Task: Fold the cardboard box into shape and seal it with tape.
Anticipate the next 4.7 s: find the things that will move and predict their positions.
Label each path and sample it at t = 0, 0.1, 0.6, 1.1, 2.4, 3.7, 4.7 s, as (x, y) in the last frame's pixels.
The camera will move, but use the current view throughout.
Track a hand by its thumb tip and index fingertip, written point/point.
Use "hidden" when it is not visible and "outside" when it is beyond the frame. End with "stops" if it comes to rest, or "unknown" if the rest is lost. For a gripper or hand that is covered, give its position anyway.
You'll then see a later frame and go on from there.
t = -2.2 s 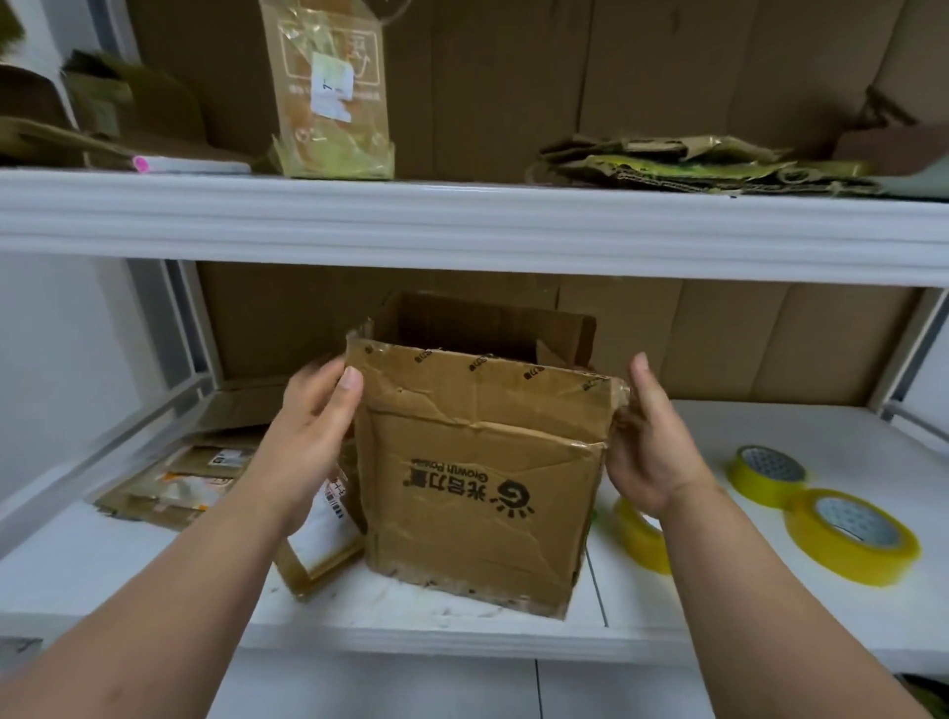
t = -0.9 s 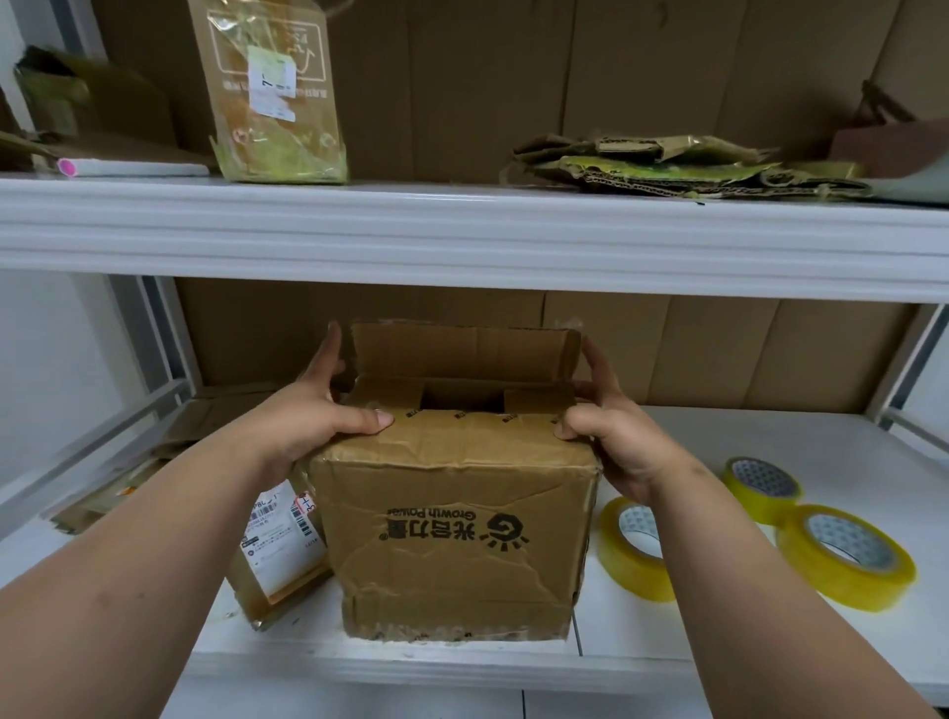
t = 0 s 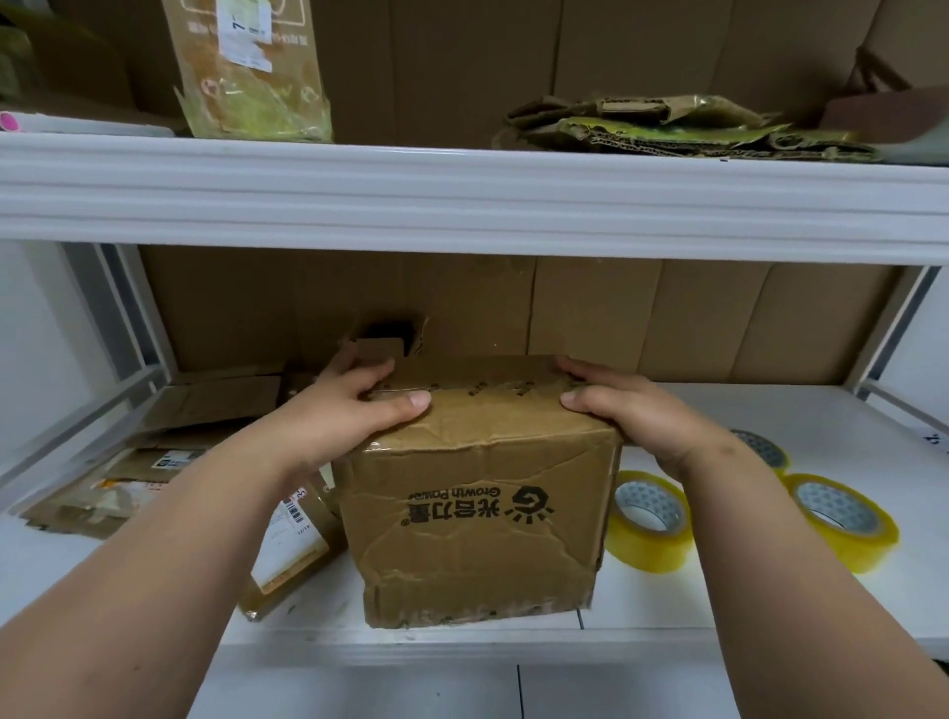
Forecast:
brown cardboard box with logo: (474, 489) (475, 491) (469, 491) (466, 491) (466, 517) (485, 488) (485, 488)
yellow packing tape roll: (647, 520) (647, 520) (647, 521) (645, 444) (477, 365) (583, 354) (662, 362)
left hand: (433, 395)/(406, 361) (434, 396)/(404, 354) (492, 420)/(441, 376) (455, 409)/(445, 406) (417, 380)/(411, 387) (335, 357)/(343, 356) (329, 358)/(334, 345)
right hand: (561, 393)/(545, 355) (559, 395)/(545, 356) (622, 496)/(616, 494) (637, 451)/(635, 434) (451, 400)/(447, 366) (548, 346)/(574, 356) (639, 369)/(647, 369)

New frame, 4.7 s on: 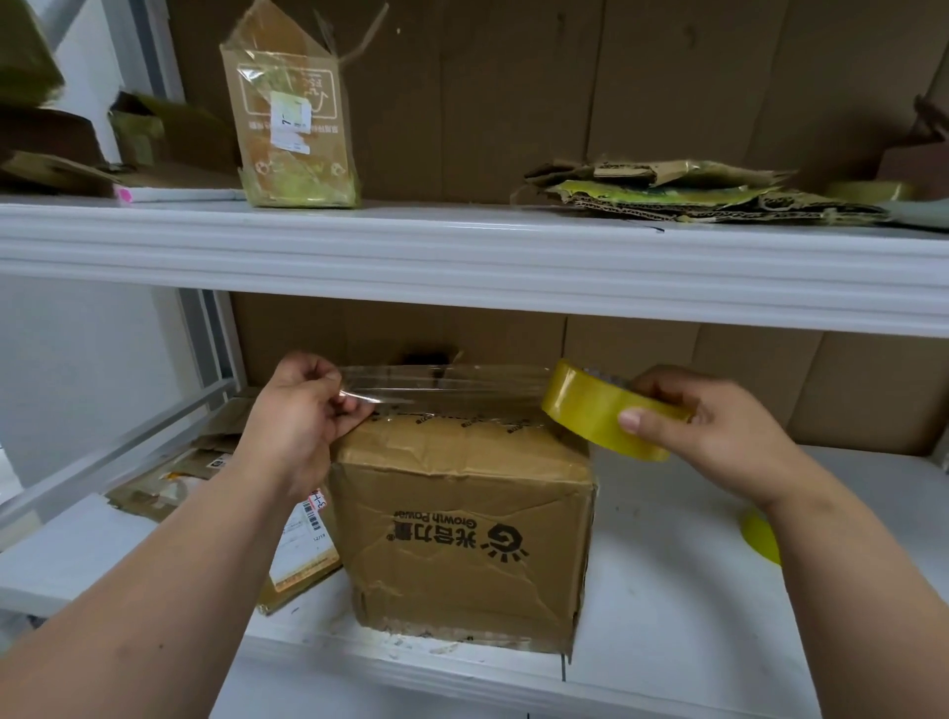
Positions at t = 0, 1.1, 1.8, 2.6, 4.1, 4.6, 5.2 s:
brown cardboard box with logo: (467, 519) (467, 519) (459, 500) (461, 494) (490, 519) (518, 484) (529, 475)
yellow packing tape roll: (611, 411) (658, 443) (644, 466) (634, 475) (630, 517) (578, 517) (568, 566)
left hand: (340, 384)/(343, 373) (334, 389)/(340, 383) (358, 423)/(359, 434) (384, 386)/(368, 387) (560, 492)/(533, 400) (516, 442)/(553, 397) (516, 435)/(546, 398)
right hand: (616, 417)/(623, 417) (589, 381)/(624, 398) (580, 410)/(604, 428) (616, 443)/(614, 428) (656, 469)/(631, 465) (609, 503)/(580, 484) (580, 536)/(560, 561)

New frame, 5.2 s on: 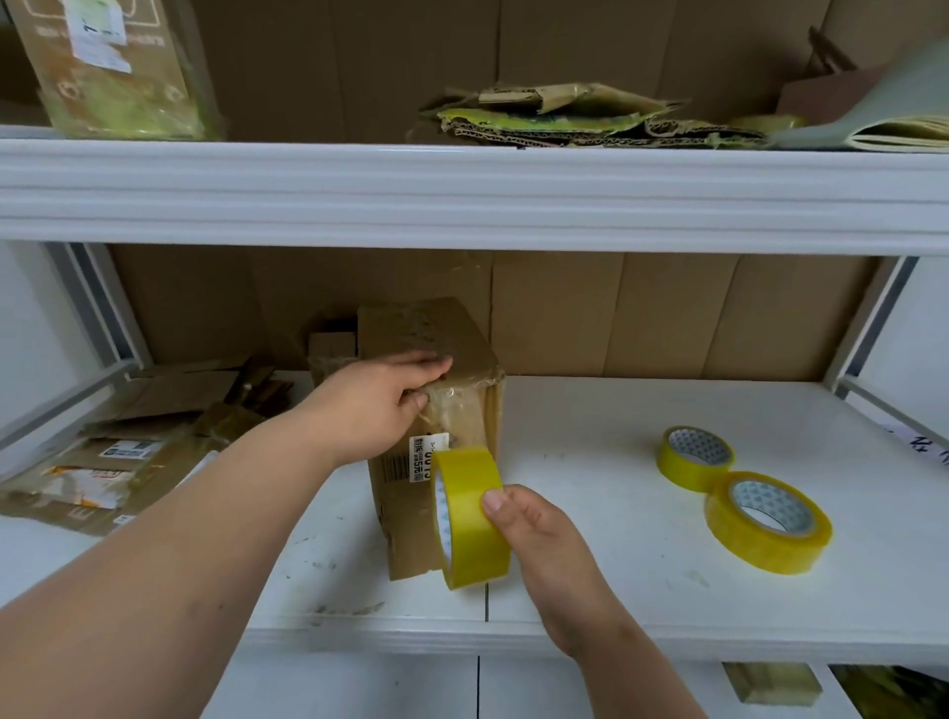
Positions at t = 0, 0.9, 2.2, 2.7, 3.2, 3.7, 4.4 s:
brown cardboard box with logo: (433, 430) (436, 403) (436, 403) (436, 403) (436, 403) (436, 403) (422, 399)
yellow packing tape roll: (470, 516) (475, 517) (475, 516) (472, 512) (470, 541) (443, 525) (411, 501)
green utility knife: (512, 520) (513, 509) (499, 434) (483, 418) (528, 423) (548, 499) (567, 501)
left hand: (423, 391)/(454, 350) (472, 452)/(429, 419) (458, 450)/(451, 443) (455, 449)/(450, 446) (442, 458)/(447, 480) (433, 452)/(439, 469) (410, 427)/(395, 447)
right hand: (481, 485)/(463, 512) (510, 516)/(522, 511) (488, 440)/(480, 433) (463, 416)/(470, 416) (523, 423)/(525, 428) (551, 492)/(549, 462) (445, 386)/(442, 341)

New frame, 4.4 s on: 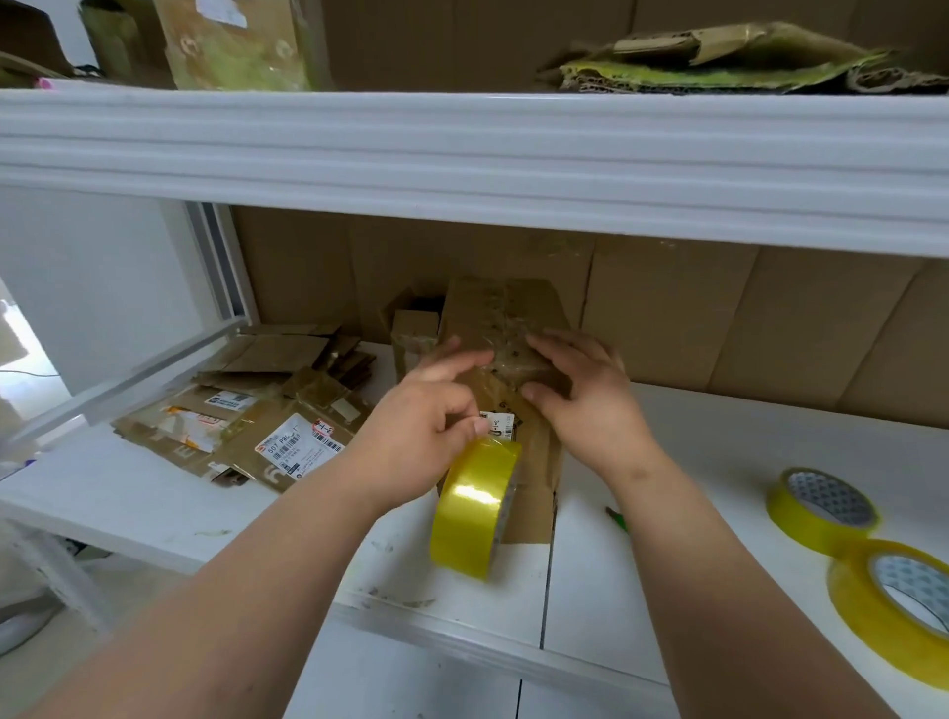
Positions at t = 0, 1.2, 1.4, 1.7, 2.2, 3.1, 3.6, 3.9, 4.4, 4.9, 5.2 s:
brown cardboard box with logo: (501, 397) (507, 394) (507, 394) (507, 394) (507, 394) (507, 394) (519, 392) (521, 391) (530, 369) (544, 364) (541, 368)
yellow packing tape roll: (476, 506) (516, 470) (521, 525) (642, 540) (689, 400) (623, 436) (619, 434) (605, 456) (586, 460) (564, 457) (521, 451)
left hand: (485, 424)/(466, 445) (444, 339)/(461, 357) (425, 338)/(439, 345) (342, 285)/(343, 288) (383, 296)/(385, 300) (416, 372)/(416, 387) (432, 315)/(435, 359) (482, 327)/(433, 298) (548, 380)/(467, 314) (534, 366)/(506, 320) (511, 353)/(499, 313)
right hand: (528, 384)/(530, 333) (499, 457)/(518, 475) (565, 490)/(529, 491) (613, 473)/(613, 487) (658, 339)/(651, 339) (580, 377)/(593, 399) (564, 368)/(591, 397) (559, 394)/(574, 411) (565, 399)/(561, 411) (564, 418)/(545, 408) (530, 461)/(513, 431)

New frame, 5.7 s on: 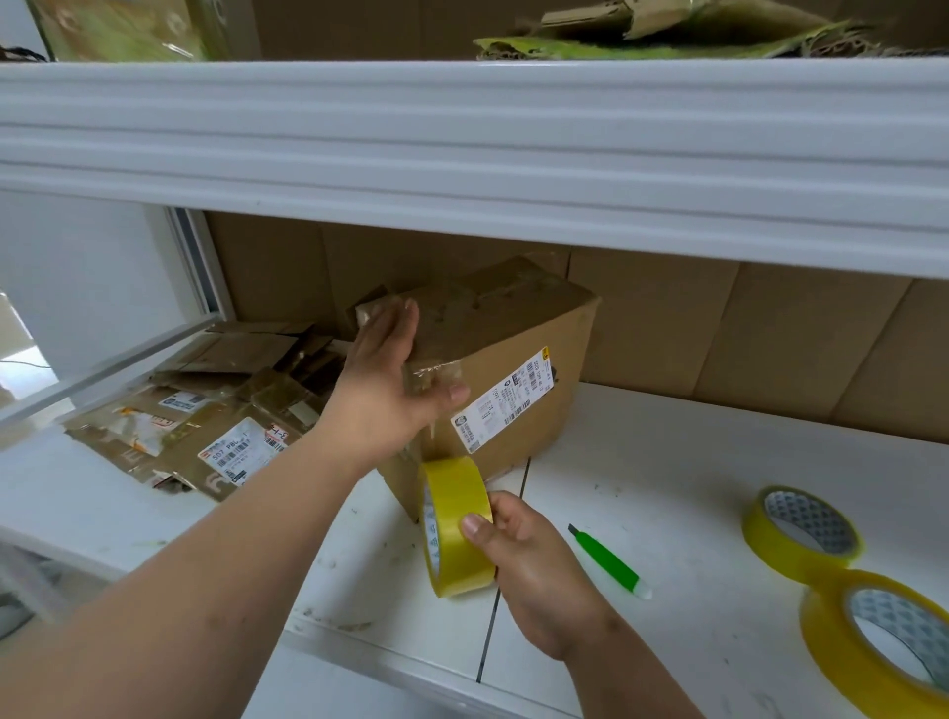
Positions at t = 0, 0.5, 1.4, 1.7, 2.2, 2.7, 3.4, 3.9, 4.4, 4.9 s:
brown cardboard box with logo: (477, 378) (479, 387) (477, 369) (477, 369) (477, 369) (477, 369) (476, 375) (461, 377) (453, 370) (460, 370)
yellow packing tape roll: (457, 525) (466, 521) (466, 509) (455, 503) (455, 500) (445, 506) (408, 526) (369, 480) (403, 457) (419, 467)
green utility knife: (609, 562) (567, 516) (482, 425) (464, 409) (462, 392) (534, 495) (545, 510) stops
left hand: (462, 386)/(410, 297) (448, 407)/(408, 325) (440, 415)/(442, 427) (441, 418)/(446, 424) (435, 416)/(434, 438) (431, 419)/(420, 442) (414, 446)/(418, 454) (368, 406)/(363, 420) (422, 387)/(408, 398) (433, 397)/(417, 417)
right hand: (467, 519)/(453, 507) (519, 493)/(502, 498) (474, 422)/(473, 407) (456, 407)/(459, 398) (468, 383)/(478, 397) (541, 492)/(539, 490) (437, 368)/(446, 318) (428, 374)/(451, 330) (479, 355)/(484, 320) (478, 349)/(489, 318)

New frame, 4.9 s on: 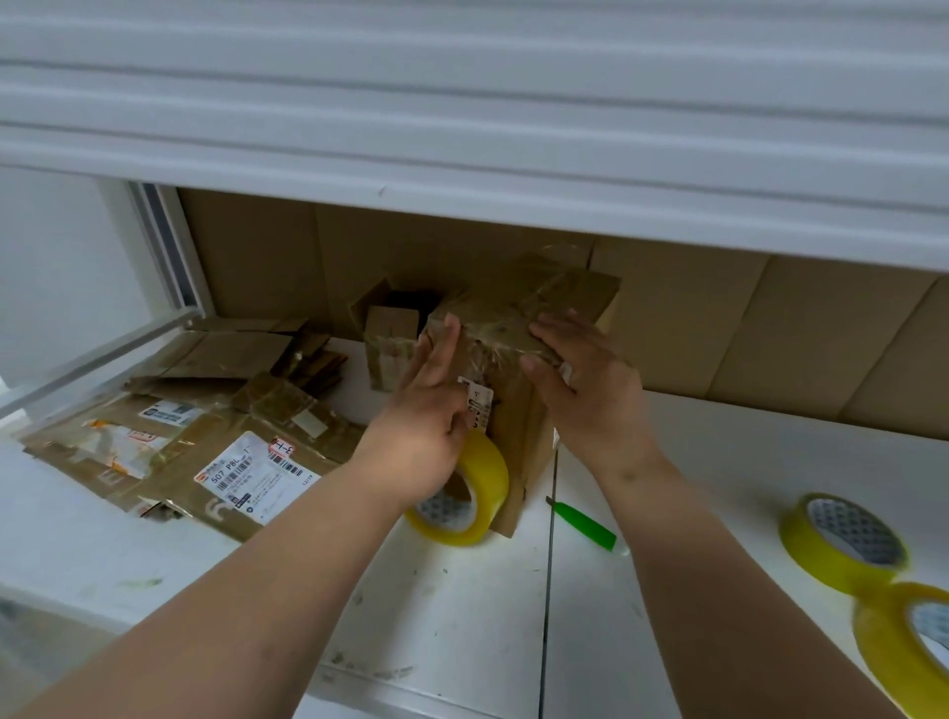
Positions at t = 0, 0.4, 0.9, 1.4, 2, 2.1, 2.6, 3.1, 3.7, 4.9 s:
brown cardboard box with logo: (512, 383) (515, 381) (503, 382) (509, 383) (480, 400) (481, 407) (485, 417) (503, 405) stops
yellow packing tape roll: (460, 489) (476, 494) (452, 496) (415, 489) (397, 467) (402, 472) (426, 476) (442, 574) (433, 523) (714, 483)
left hand: (471, 410)/(455, 433) (472, 418)/(465, 433) (447, 406)/(442, 429) (429, 403)/(429, 426) (384, 389)/(393, 396) (384, 389)/(396, 395) (402, 394)/(410, 407) (445, 458)/(428, 483) (436, 414)/(440, 440) (350, 305)/(353, 313)
right hand: (526, 357)/(534, 321) (535, 350)/(536, 318) (595, 322)/(592, 292) (570, 343)/(610, 330) (577, 414)/(566, 380) (587, 414)/(572, 397) (582, 431)/(574, 368) (518, 425)/(559, 401) (495, 491)/(484, 522) (733, 460)/(704, 408)

